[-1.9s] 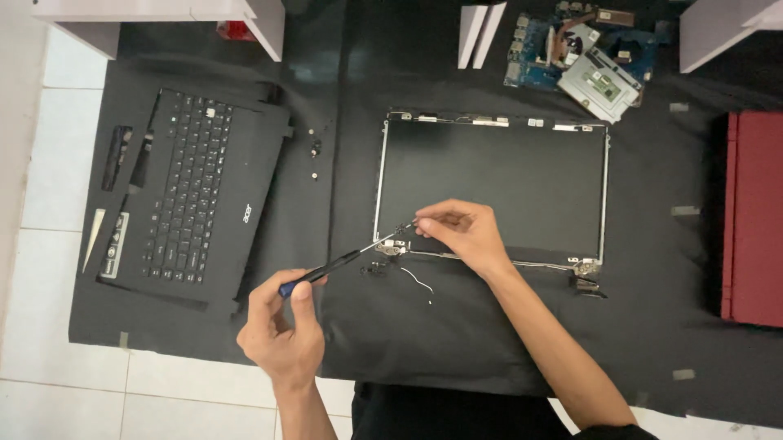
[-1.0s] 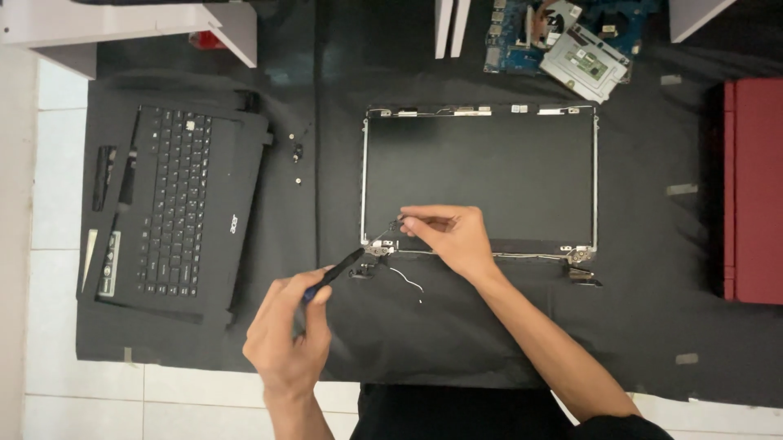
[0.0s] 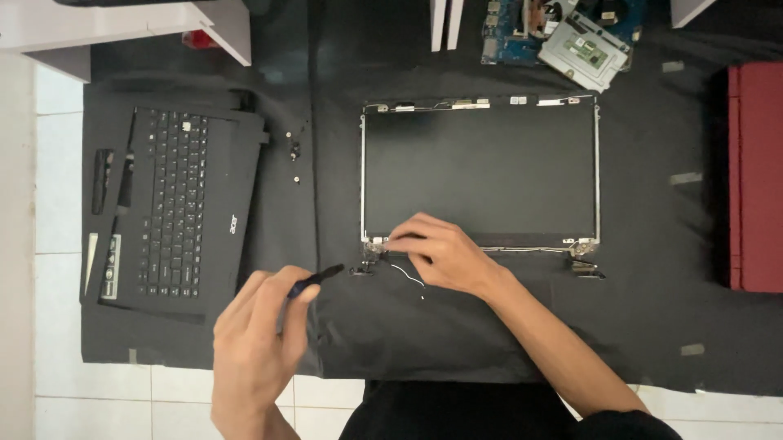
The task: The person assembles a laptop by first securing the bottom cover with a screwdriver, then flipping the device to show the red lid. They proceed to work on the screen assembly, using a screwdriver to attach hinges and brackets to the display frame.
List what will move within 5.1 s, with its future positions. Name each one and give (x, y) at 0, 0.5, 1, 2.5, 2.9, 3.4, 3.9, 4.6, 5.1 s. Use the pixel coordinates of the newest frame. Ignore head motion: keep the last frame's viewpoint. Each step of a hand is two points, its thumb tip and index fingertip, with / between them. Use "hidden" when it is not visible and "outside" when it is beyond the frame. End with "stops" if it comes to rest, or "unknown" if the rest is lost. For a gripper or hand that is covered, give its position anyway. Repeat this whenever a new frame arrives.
screwdriver with black and blue handle: (335, 270) (340, 269) (351, 265) hidden hidden hidden hidden (230, 245) (240, 240)
left hand: (313, 285)/(300, 274) (324, 282)/(312, 271) (332, 286)/(333, 265) (356, 273)/(350, 261) (370, 277)/(375, 264) (363, 278)/(361, 270) (365, 268)/(359, 258) (220, 254)/(218, 253) (232, 250)/(230, 249)
right hand: (412, 249)/(389, 243) (413, 259)/(394, 253) (414, 258)/(393, 253) (410, 260)/(387, 254) (407, 258)/(401, 256) (410, 259)/(391, 251) (408, 258)/(395, 255) (405, 261)/(386, 256) (371, 248)/(370, 242)

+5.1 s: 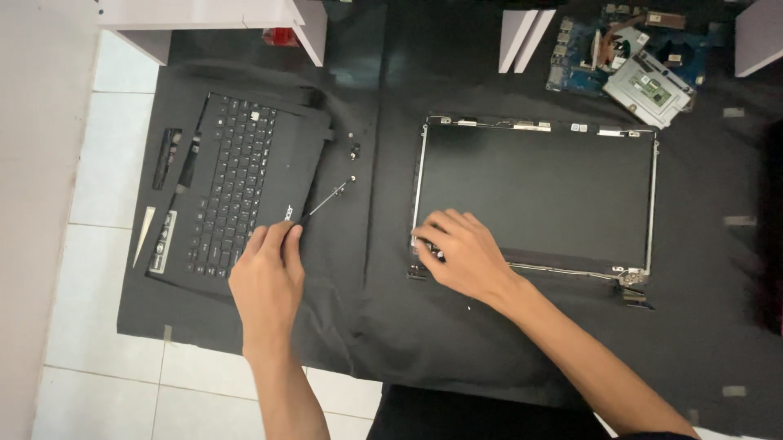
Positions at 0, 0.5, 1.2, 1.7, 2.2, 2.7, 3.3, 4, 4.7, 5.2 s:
screwdriver with black and blue handle: (301, 220) (291, 232) (295, 229) (317, 243) (347, 247) (354, 250) (357, 250) (357, 251) (381, 252) (409, 253)
small silver screw: (352, 178) (349, 181) (345, 184) (380, 204) (414, 220) (422, 220) (425, 218) (426, 229) hidden hidden
left hand: (293, 228)/(290, 227) (277, 245)/(274, 240) (283, 242)/(281, 240) (302, 250)/(300, 247) (331, 253)/(330, 249) (338, 254)/(336, 253) (341, 255)/(339, 253) (344, 258)/(336, 249) (359, 269)/(373, 250) (406, 273)/(381, 262)
right hand: (421, 245)/(419, 239) (345, 196)/(347, 175) (348, 188)/(351, 181) (385, 211)/(380, 189) (420, 223)/(413, 213) (430, 222)/(422, 211) (432, 221)/(425, 209) (429, 236)/(423, 214) (422, 258)/(418, 249) (423, 257)/(419, 246)

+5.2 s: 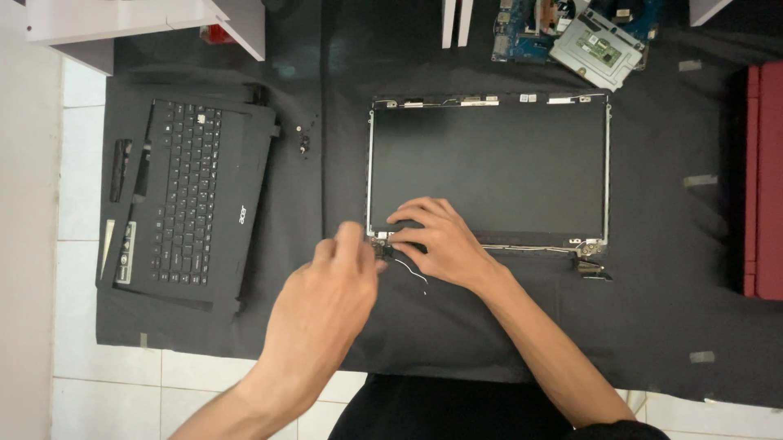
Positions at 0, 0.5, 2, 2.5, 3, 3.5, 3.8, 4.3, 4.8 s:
screwdriver with black and blue handle: (377, 249) (376, 247) (266, 220) (261, 195) (256, 179) (332, 248) (335, 250) stops
small silver screw: (298, 128) (298, 128) (298, 128) (298, 128) (271, 131) (389, 227) (404, 226) stops
left hand: (375, 270)/(348, 262) (372, 262)/(340, 258) (255, 230)/(252, 237) (254, 206)/(250, 206) (246, 189)/(243, 192) (319, 257)/(313, 247) (322, 259)/(316, 249) stops
right hand: (398, 251)/(393, 241) (399, 252)/(396, 242) (405, 250)/(391, 245) (405, 261)/(394, 242) (403, 258)/(393, 241) (412, 229)/(406, 208) (416, 227)/(408, 219) (421, 224)/(411, 214) (423, 224)/(410, 215)

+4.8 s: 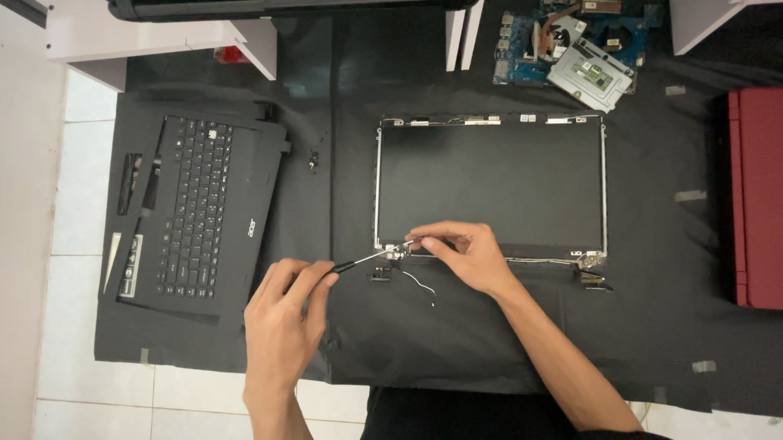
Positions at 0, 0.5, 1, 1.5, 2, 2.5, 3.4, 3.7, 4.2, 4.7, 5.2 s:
screwdriver with black and blue handle: (345, 265) (345, 265) (351, 263) (339, 260) (343, 258) hidden hidden hidden hidden (256, 258) (255, 277)
left hand: (332, 275)/(327, 264) (333, 275)/(329, 262) (341, 275)/(335, 262) (328, 274)/(327, 263) (331, 292)/(343, 267) (347, 279)/(340, 268) (363, 277)/(344, 263) (370, 276)/(335, 272) (331, 284)/(334, 263) (243, 269)/(239, 271) (246, 286)/(246, 289)
right hand: (426, 240)/(414, 232) (424, 245)/(408, 237) (416, 256)/(399, 237) (411, 265)/(399, 255) (410, 267)/(397, 257) (410, 267)/(397, 258) (409, 268)/(397, 257) (407, 269)/(394, 256) (425, 277)/(382, 249) (345, 194)/(338, 178) (321, 164)/(317, 162)

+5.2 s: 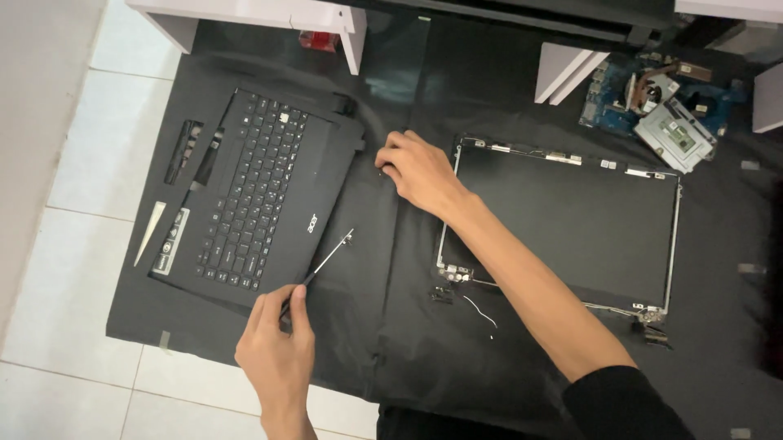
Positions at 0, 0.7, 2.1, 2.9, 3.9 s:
screwdriver with black and blue handle: (307, 280) (331, 280) (501, 295) (717, 315) (766, 338)
small silver screw: (406, 184) (427, 198) (584, 294) hidden hidden
left hand: (298, 289)/(295, 291) (319, 289)/(316, 288) (489, 301)/(480, 290) (686, 323)/(719, 314) (755, 357)/(775, 344)
right hand: (386, 170)/(381, 168) (435, 196)/(433, 194) (561, 289)/(565, 278) (697, 319)/(696, 305) (694, 322)/(702, 309)

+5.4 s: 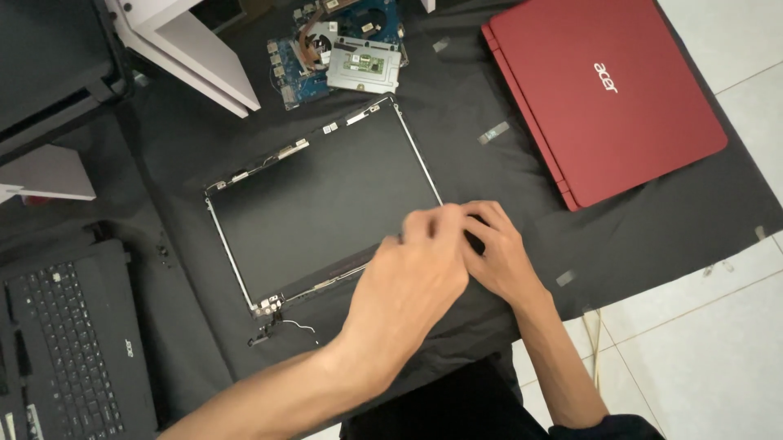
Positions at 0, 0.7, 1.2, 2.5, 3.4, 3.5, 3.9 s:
screwdriver with black and blue handle: hidden hidden (240, 299) (98, 388) (147, 377) (167, 366) (227, 341)
small dark screw: hidden hidden hidden (155, 269) (214, 278) (237, 272) (303, 259)
left hand: (417, 259)/(417, 244) (426, 247)/(420, 244) (229, 311)/(219, 308) (90, 411)/(87, 409) (131, 397)/(127, 390) (150, 384)/(147, 378) (211, 358)/(206, 350)
right hand: (455, 236)/(452, 222) (452, 242)/(448, 221) (445, 249)/(438, 230) (170, 271)/(162, 261) (216, 273)/(221, 277) (237, 265)/(240, 272) (308, 250)/(307, 255)

